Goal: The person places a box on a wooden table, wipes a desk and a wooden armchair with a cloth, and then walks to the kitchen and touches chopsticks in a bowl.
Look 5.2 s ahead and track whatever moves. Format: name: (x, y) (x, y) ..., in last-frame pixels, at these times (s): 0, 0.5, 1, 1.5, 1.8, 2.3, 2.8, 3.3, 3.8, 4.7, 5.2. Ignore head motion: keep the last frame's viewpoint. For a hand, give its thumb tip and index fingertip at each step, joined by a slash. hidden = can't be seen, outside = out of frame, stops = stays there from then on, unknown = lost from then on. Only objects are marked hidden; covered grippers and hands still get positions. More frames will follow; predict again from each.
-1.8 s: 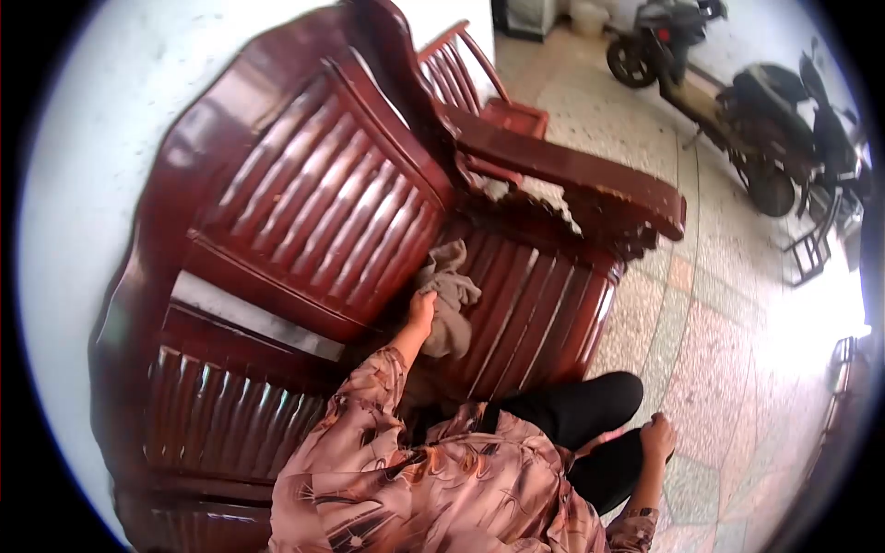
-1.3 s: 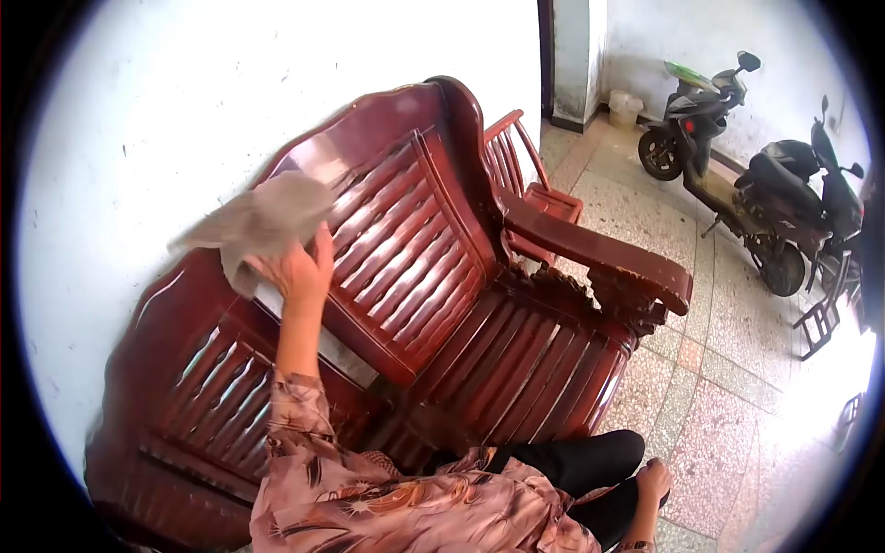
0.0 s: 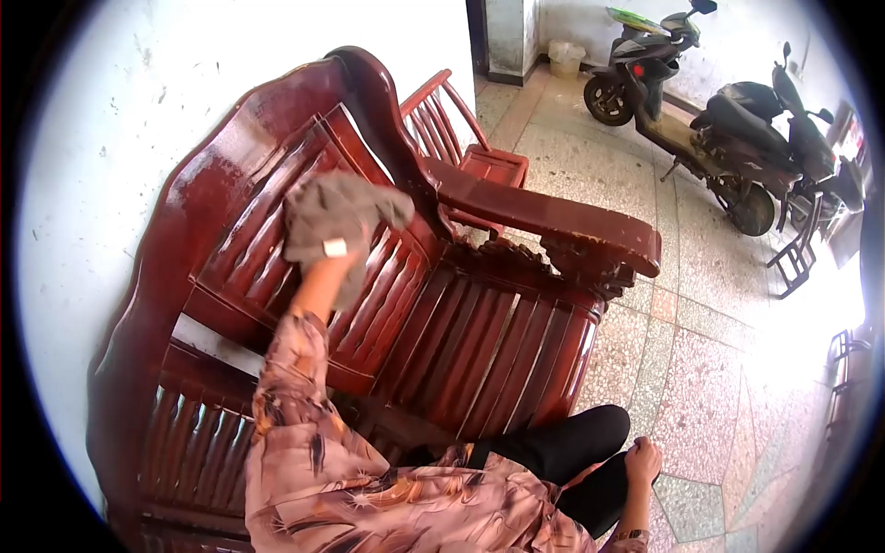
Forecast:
gray-brown cloth: (339, 218) (395, 220) (342, 276) (286, 273) (371, 322) (422, 263) (420, 339) (465, 253) (516, 198) (618, 225) (489, 191)
left hand: (365, 218)/(347, 194) (411, 212)/(399, 193) (351, 268)/(335, 247) (292, 261)/(279, 257) (384, 312)/(369, 297) (433, 277)/(426, 265) (426, 370)/(415, 364) (443, 242)/(432, 221) (526, 199)/(511, 182) (589, 217)/(599, 201) (488, 191)/(484, 182)

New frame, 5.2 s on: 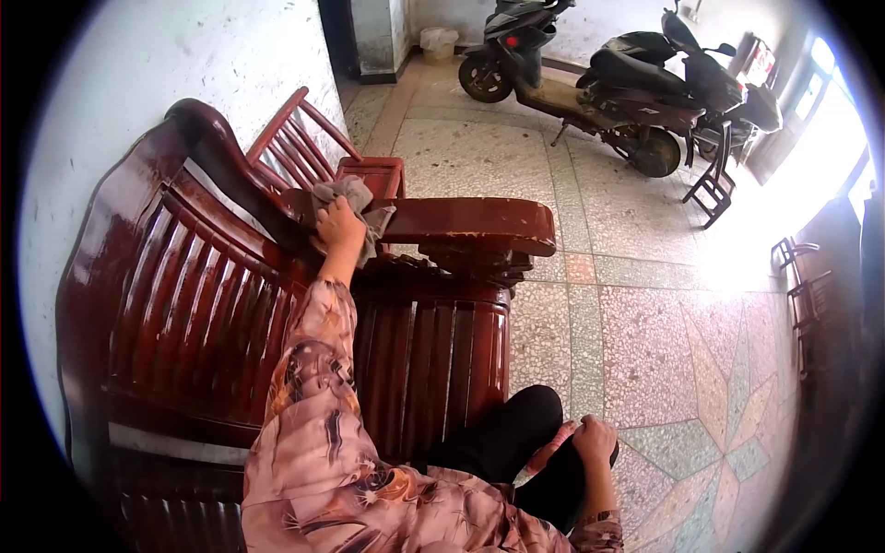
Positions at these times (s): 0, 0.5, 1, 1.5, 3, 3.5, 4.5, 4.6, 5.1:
gray-brown cloth: (351, 212) (463, 230) (495, 284) (466, 318) (349, 340) (426, 343) (373, 292) (352, 297) (424, 358)
left hand: (349, 212)/(344, 204) (476, 262)/(467, 238) (500, 294)/(496, 269) (458, 334)/(451, 323) (358, 367)/(338, 344) (438, 387)/(430, 361) (371, 305)/(356, 293) (358, 313)/(340, 301) (426, 398)/(416, 372)

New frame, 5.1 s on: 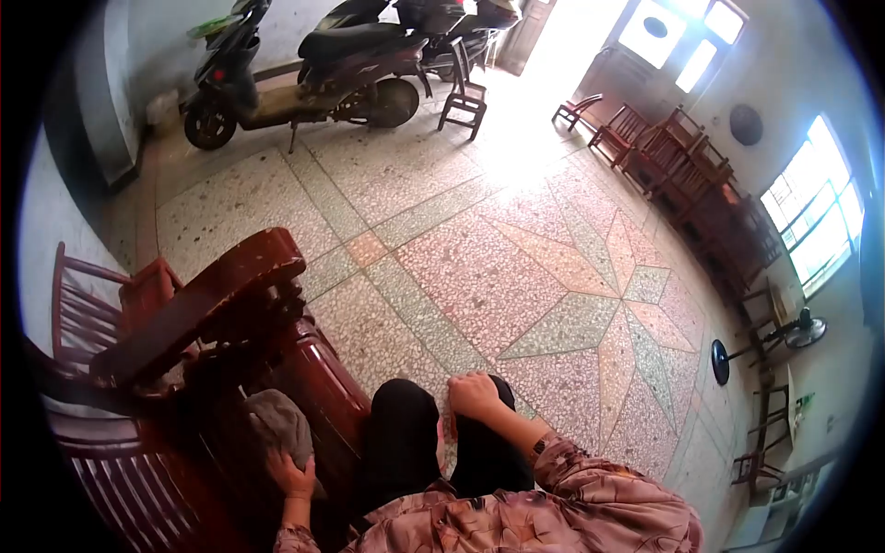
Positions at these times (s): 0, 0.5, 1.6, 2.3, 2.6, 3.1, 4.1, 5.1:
gray-brown cloth: (279, 429) (304, 340) (255, 372) (311, 500) (283, 448) (250, 402) (279, 373) (261, 504)
left hand: (311, 460)/(284, 444) (324, 363)/(310, 346) (262, 398)/(243, 382) (346, 536)/(322, 520) (312, 477)/(287, 464) (282, 419)/(258, 412) (285, 401)/(260, 380) (295, 520)/(266, 521)

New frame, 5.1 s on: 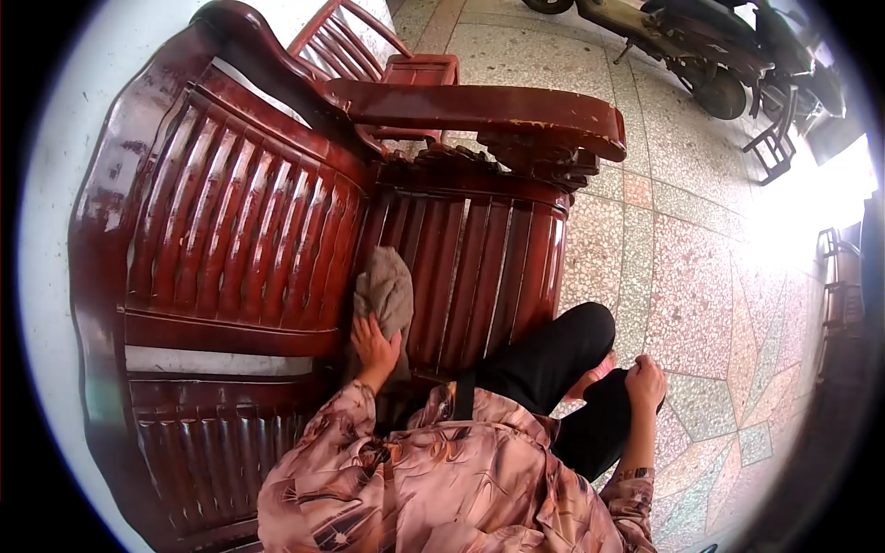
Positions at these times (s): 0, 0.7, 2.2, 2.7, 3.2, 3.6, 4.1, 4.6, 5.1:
gray-brown cloth: (384, 297) (490, 202) (516, 103) (391, 107) (533, 140) (506, 179) (414, 332) (404, 299) (452, 240)
left hand: (397, 333)/(371, 312) (497, 240)/(491, 215) (531, 107)/(514, 87) (411, 98)/(390, 94) (513, 179)/(511, 155) (511, 211)/(507, 198) (409, 384)/(406, 365) (402, 325)/(389, 317) (485, 288)/(476, 269)

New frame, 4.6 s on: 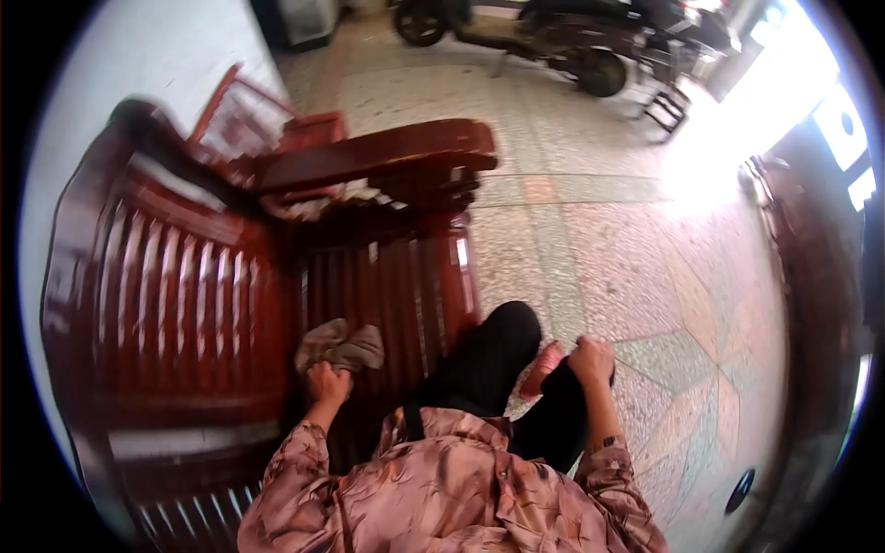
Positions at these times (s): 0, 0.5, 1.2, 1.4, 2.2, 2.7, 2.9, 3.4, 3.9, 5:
gray-brown cloth: (339, 347) (364, 281) (261, 121) (247, 109) hidden hidden hidden hidden hidden hidden
left hand: (344, 371)/(330, 367) (405, 317)/(393, 302) (222, 119)/(222, 116) (299, 143)/(269, 123) (546, 332)/(550, 327) (624, 400)/(617, 388) (659, 443)/(651, 434) (726, 460)/(721, 455) (739, 413)/(738, 411) (735, 540)/(733, 536)
right hand: (579, 349)/(580, 347) (586, 351)/(587, 348) (588, 355)/(587, 352) (592, 358)/(591, 355) (628, 407)/(628, 403) (612, 439)/(614, 436) (596, 495)/(590, 486) outside outside unknown

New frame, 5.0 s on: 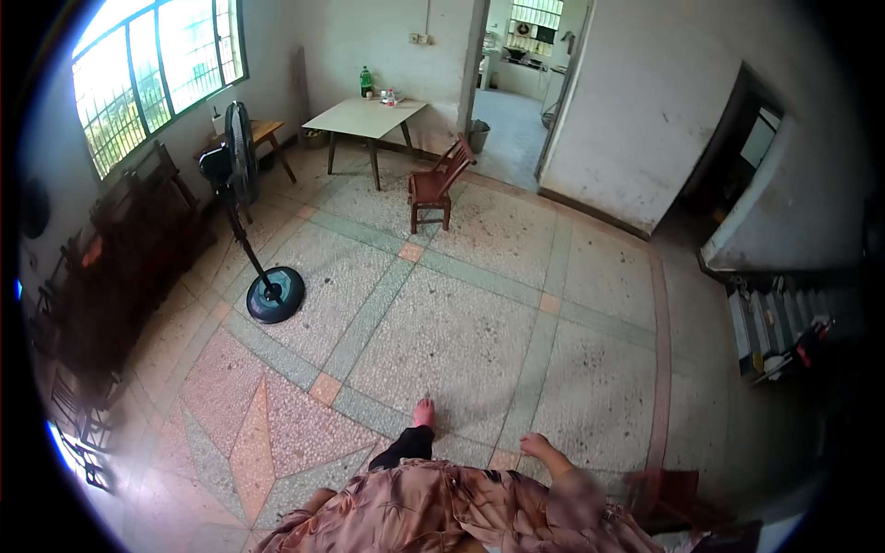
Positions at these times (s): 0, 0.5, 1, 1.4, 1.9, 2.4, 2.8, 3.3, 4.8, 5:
left hand: (344, 490)/(343, 489) (383, 325)/(383, 325) (427, 244)/(426, 243) (426, 215)/(424, 215) (474, 139)/(473, 141) (473, 136)/(471, 137) (475, 124)/(474, 124) (491, 98)/(490, 100) (479, 76)/(478, 77) (475, 73)/(475, 74)
right hand: (519, 446)/(518, 444) (539, 384)/(542, 385) (553, 294)/(554, 295) (537, 208)/(537, 210) (552, 181)/(552, 183) (543, 144)/(544, 145) (528, 118)/(527, 120) (541, 121)/(540, 122) (520, 80)/(520, 80) (512, 71)/(512, 73)

